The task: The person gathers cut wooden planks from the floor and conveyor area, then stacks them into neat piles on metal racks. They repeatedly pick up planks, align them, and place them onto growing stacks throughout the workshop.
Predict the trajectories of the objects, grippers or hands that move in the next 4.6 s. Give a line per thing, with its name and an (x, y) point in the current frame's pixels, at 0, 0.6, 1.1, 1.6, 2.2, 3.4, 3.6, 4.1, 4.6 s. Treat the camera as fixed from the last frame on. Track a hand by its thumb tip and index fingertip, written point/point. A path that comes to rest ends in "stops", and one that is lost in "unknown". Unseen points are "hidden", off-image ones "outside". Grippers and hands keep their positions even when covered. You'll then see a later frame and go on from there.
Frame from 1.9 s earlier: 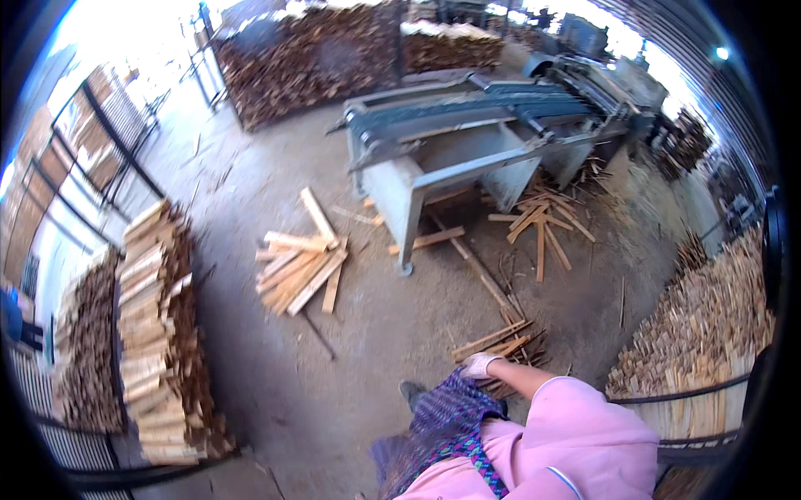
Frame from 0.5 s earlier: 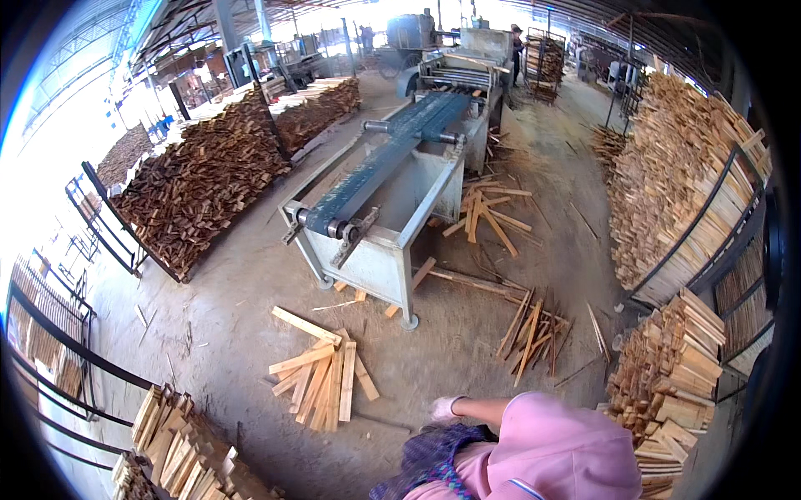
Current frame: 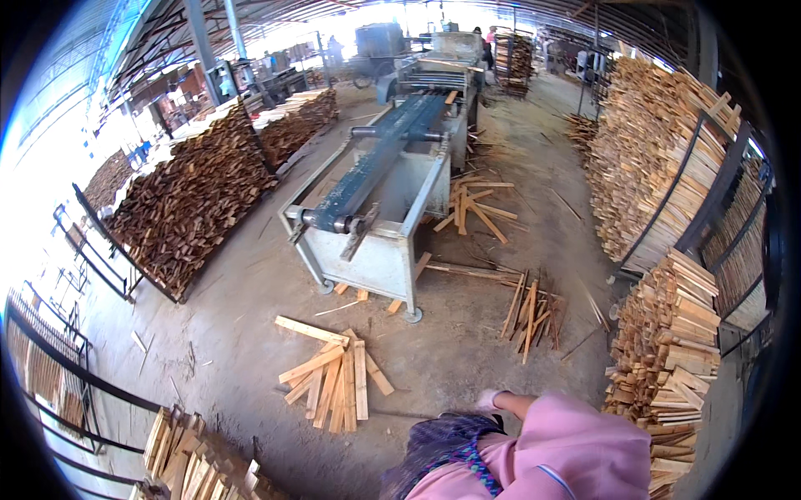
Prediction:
bundle of wide wooden planks: (330, 381) (330, 381) (330, 381) (330, 381) (330, 381) (330, 381) (330, 381) (335, 394) (344, 394)
left hand: (350, 466)/(355, 468) (357, 493)/(360, 494) (374, 492)/(376, 495) outside outside (373, 400)/(384, 395) (363, 400)/(375, 396) (347, 396)/(352, 394) (351, 394)/(359, 393)
right hand: (471, 412)/(478, 409) (467, 432)/(472, 427) (459, 411)/(465, 405) (465, 408)/(469, 405) (453, 403)/(456, 394) (334, 374)/(329, 363) (305, 373)/(306, 360) (309, 382)/(315, 374) (323, 391)/(331, 385)

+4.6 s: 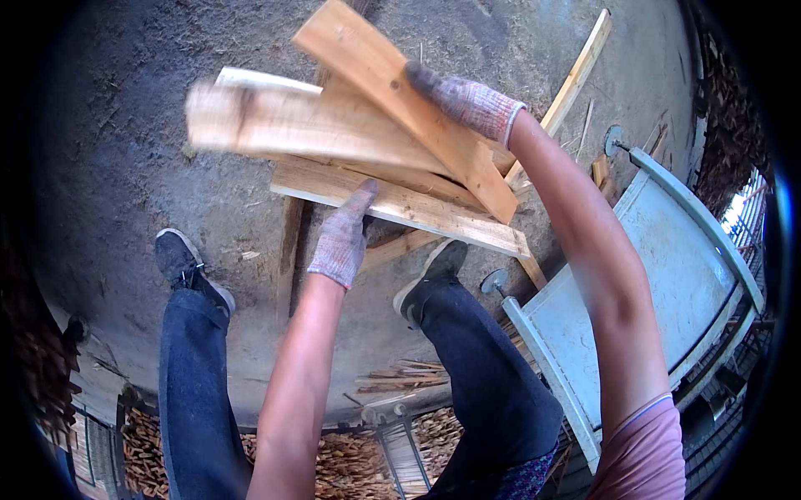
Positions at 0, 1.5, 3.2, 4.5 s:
bundle of wide wooden planks: (376, 144) outside hidden hidden
long pale wooden plank: (566, 95) (566, 95) (566, 95) (415, 443)
tan wooden plank: (403, 245) (403, 245) (403, 245) (427, 347)

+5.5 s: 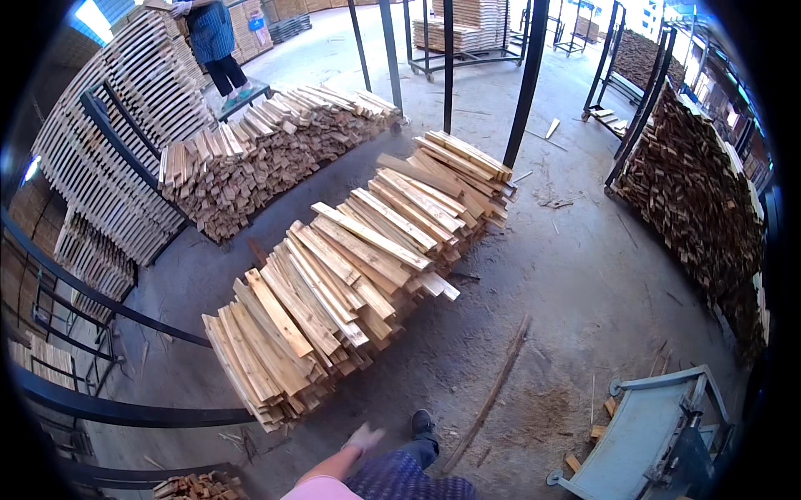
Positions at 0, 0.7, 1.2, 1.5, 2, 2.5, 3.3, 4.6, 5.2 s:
left hand: (390, 432)/(375, 426) (384, 434)/(377, 433) (387, 441)/(388, 434) (388, 455)/(385, 445) (403, 485)/(408, 477) outside outside unknown

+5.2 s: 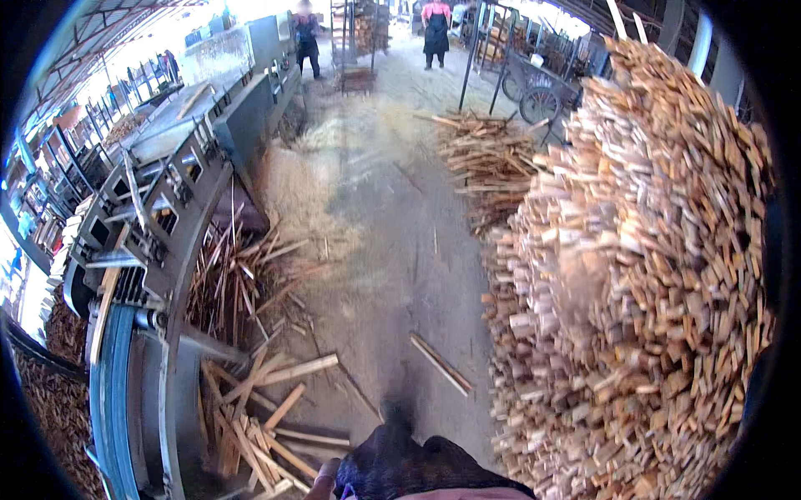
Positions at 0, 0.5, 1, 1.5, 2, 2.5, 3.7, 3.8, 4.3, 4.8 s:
left hand: (345, 464)/(345, 461) (305, 387)/(299, 385) (316, 395)/(318, 399) (284, 347)/(285, 346) (306, 367)/(310, 370) (359, 382)/(362, 390) (407, 458)/(412, 457) (411, 457)/(417, 456) (344, 454)/(351, 453) (293, 455)/(299, 448)
right hand: (481, 473)/(482, 474) (456, 373)/(456, 374) (398, 257)/(402, 262) (387, 274)/(397, 280) (370, 252)/(376, 255) (365, 251)/(374, 254) (279, 364)/(281, 354) (265, 378)/(265, 370) (241, 412)/(233, 402) (224, 438)/(217, 430)

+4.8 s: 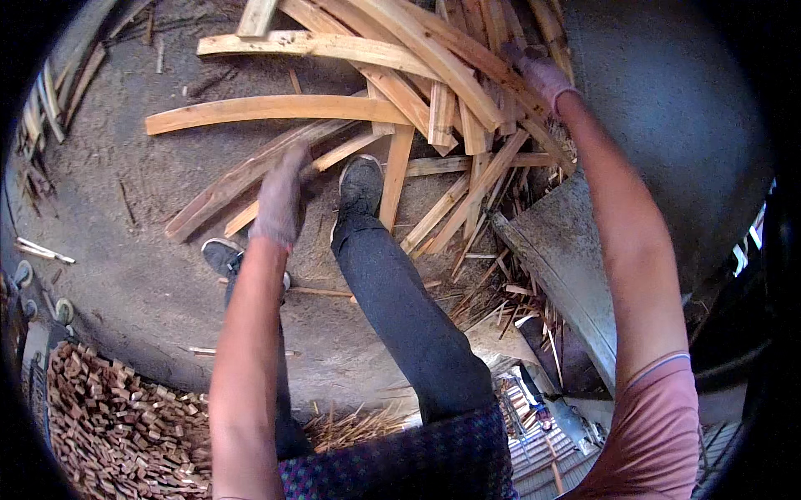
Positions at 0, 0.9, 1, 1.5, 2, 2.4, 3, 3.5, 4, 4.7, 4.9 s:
bundle of narrow wooden planks: (382, 65) (353, 85) (347, 92) (308, 121) (252, 243) (213, 284) (204, 409) hidden hidden hidden hidden
left hand: (304, 145)/(306, 146) (323, 78)/(319, 83) (324, 84)/(322, 89) (294, 146)/(305, 146) (242, 307)/(279, 275) (207, 325)/(245, 303) (268, 470)/(266, 417) outside unknown
right hand: (510, 54)/(525, 55) (438, 67)/(437, 74) (422, 67)/(417, 79) (323, 164)/(346, 132) (263, 333)/(270, 269) (206, 323)/(232, 289) (248, 443)/(250, 419) unknown

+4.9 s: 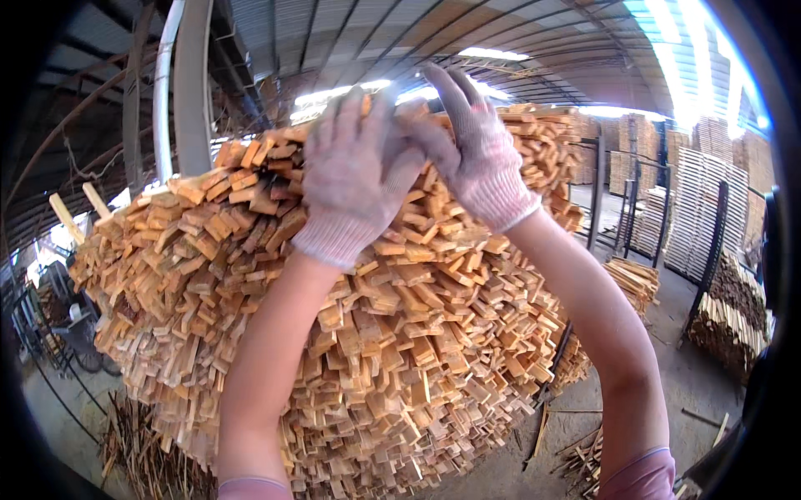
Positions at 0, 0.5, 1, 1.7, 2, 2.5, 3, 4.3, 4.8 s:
left hand: (407, 148)/(375, 88) (399, 139)/(389, 120) unknown
right hand: (417, 127)/(438, 75) (392, 146)/(395, 108) outside unknown

